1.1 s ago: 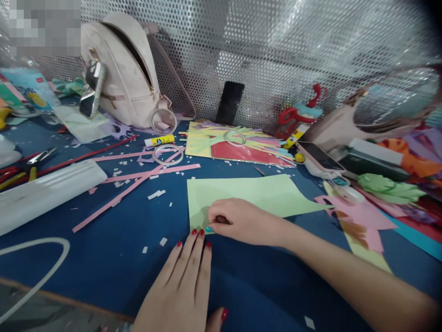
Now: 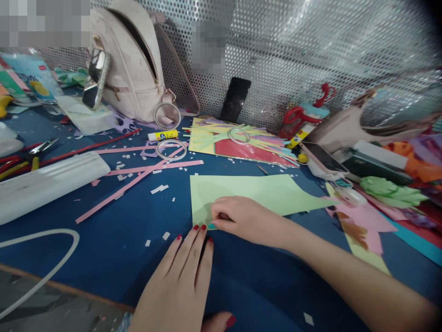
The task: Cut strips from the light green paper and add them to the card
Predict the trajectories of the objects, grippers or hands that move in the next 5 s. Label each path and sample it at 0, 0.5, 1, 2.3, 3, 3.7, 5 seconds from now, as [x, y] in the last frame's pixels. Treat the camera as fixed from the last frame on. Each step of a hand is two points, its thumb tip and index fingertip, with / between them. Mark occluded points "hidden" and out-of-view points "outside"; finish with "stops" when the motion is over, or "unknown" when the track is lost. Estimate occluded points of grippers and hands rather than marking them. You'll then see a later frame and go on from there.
light green paper sheet: [250, 196] [252, 196] [251, 196] [246, 200] [252, 207] [252, 203] [251, 202]
left hand: [230, 305]/[214, 246] [203, 291]/[198, 244] [209, 285]/[210, 243] [201, 281]/[207, 239] [204, 236]/[211, 240] [222, 228]/[241, 233] [213, 232]/[223, 233]
right hand: [215, 221]/[224, 225] [215, 222]/[225, 224] [213, 223]/[224, 226] [261, 225]/[271, 215] [265, 244]/[258, 248] [259, 229]/[256, 234] [243, 243]/[225, 237]

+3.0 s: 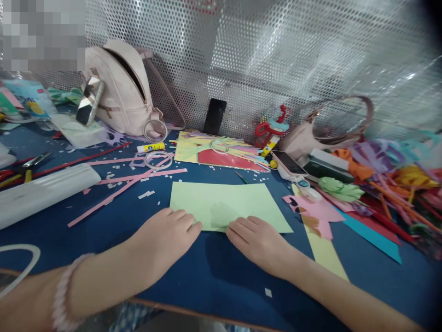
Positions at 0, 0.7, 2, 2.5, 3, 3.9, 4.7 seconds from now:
left hand: [184, 230]/[191, 235] [200, 223]/[216, 226] [193, 228]/[203, 229] [194, 229]/[210, 226] [194, 227]/[214, 225] [205, 224]/[215, 227] [199, 229]/[210, 230]
right hand: [234, 233]/[231, 239] [231, 223]/[229, 227] [217, 234]/[203, 232] [226, 234]/[209, 233] [236, 229]/[222, 229] [228, 221]/[223, 227] [227, 226]/[216, 230]

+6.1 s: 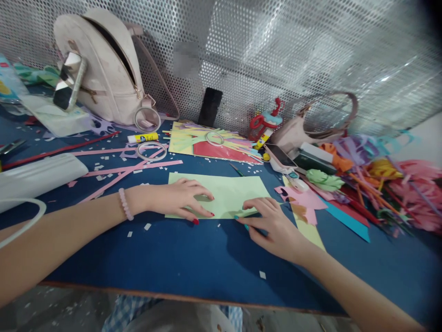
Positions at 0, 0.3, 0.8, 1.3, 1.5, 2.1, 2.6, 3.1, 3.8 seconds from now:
light green paper sheet: [221, 195] [221, 195] [221, 195] [217, 195] [221, 199] [214, 221] stops
green utility knife: [238, 172] [238, 172] [238, 172] [238, 172] [239, 171] [240, 170] [262, 209] [318, 324] [286, 302]
left hand: [197, 220]/[211, 220] [198, 220]/[211, 220] [199, 220]/[212, 220] [202, 236]/[223, 220] [205, 229]/[226, 213] [201, 238]/[221, 222] stops
right hand: [251, 222]/[238, 224] [263, 222]/[251, 223] [294, 223]/[283, 220] [273, 210]/[264, 209] [273, 189]/[268, 187] [240, 174]/[235, 163] [275, 220]/[259, 207] [331, 327]/[308, 309] outside/[300, 322]

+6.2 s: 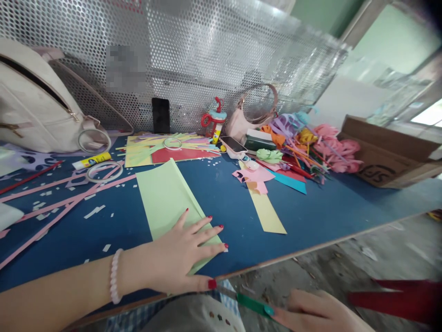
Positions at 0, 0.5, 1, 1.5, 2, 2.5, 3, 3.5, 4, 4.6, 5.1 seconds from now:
light green paper sheet: [171, 212] [171, 213] [171, 213] [171, 213] [171, 213] [171, 213] [172, 214] [173, 214] [174, 215] [177, 218] [178, 220]
green utility knife: hidden [248, 271] [245, 265] [245, 264] [244, 259] [233, 243] [224, 231] [215, 219] [206, 205] [204, 200] [199, 194]
left hand: [219, 290]/[228, 249] [216, 300]/[227, 236] [219, 294]/[226, 239] [220, 295]/[227, 242] [216, 303]/[224, 244] [214, 302]/[225, 245] [212, 301]/[225, 244] [215, 301]/[226, 245] [212, 299]/[225, 244] [186, 204]/[193, 186] [179, 203]/[189, 191]

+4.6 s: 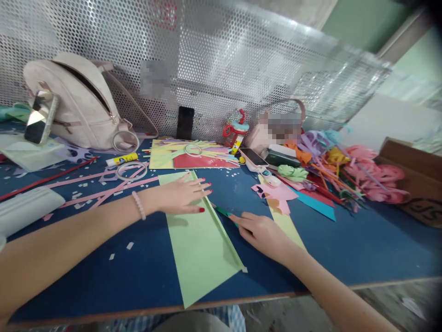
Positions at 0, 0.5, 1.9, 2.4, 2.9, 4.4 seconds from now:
green utility knife: [223, 212] [219, 205] [211, 176] [216, 175] stops
light green paper strip: hidden hidden [232, 251] [214, 190] [189, 142] hidden
left hand: [206, 214]/[213, 196] [198, 211]/[208, 200] [197, 205]/[200, 203] [189, 185]/[187, 189] [181, 149]/[178, 148] [175, 192]/[171, 172]
right hand: [241, 224]/[228, 218] [235, 216]/[224, 210] [222, 182]/[216, 178] [215, 196]/[210, 199] [201, 141]/[198, 138] [219, 184]/[215, 175]

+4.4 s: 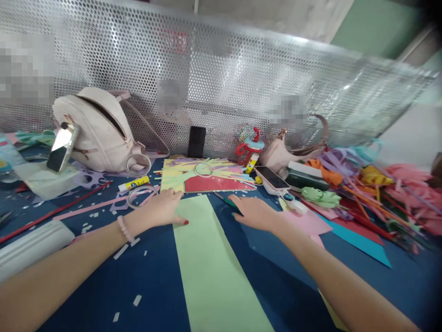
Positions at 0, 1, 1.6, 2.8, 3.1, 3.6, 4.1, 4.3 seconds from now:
light green paper sheet: [210, 258] [222, 231] [246, 217] [202, 248] [213, 253] [215, 247] [222, 246] [227, 255]
left hand: [187, 222]/[182, 197] [193, 194]/[189, 198] [199, 204]/[202, 208] [196, 225]/[210, 215] [200, 229]/[215, 217] [194, 301]/[201, 271] [192, 298]/[201, 281] [191, 299]/[189, 300]
right hand: [236, 213]/[230, 201] [235, 210]/[231, 212] [255, 187]/[255, 189] [249, 278]/[226, 284] [250, 276]/[240, 275] [235, 275]/[228, 269] [231, 278]/[225, 283] [235, 282]/[233, 290]

